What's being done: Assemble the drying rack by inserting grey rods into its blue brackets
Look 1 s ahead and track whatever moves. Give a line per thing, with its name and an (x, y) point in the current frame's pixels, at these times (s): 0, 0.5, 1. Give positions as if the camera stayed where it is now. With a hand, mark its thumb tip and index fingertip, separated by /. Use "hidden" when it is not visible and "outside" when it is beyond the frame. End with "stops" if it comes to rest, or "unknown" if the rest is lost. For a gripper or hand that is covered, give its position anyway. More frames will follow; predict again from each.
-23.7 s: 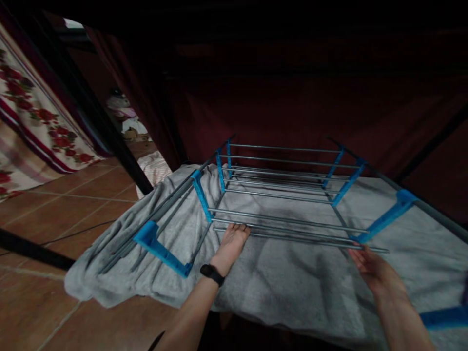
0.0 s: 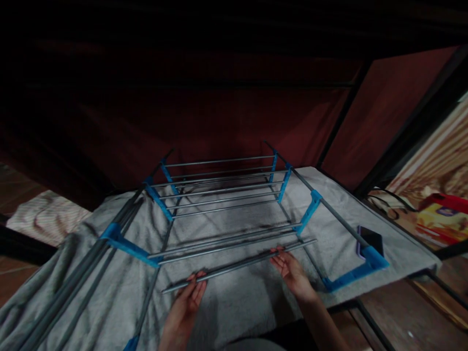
grey metal rod: (243, 263) (236, 275) (226, 276)
left hand: (197, 282)/(194, 277) (223, 281)/(218, 278) (233, 275)/(231, 273)
right hand: (279, 251)/(281, 251) (265, 267)/(264, 264) unknown

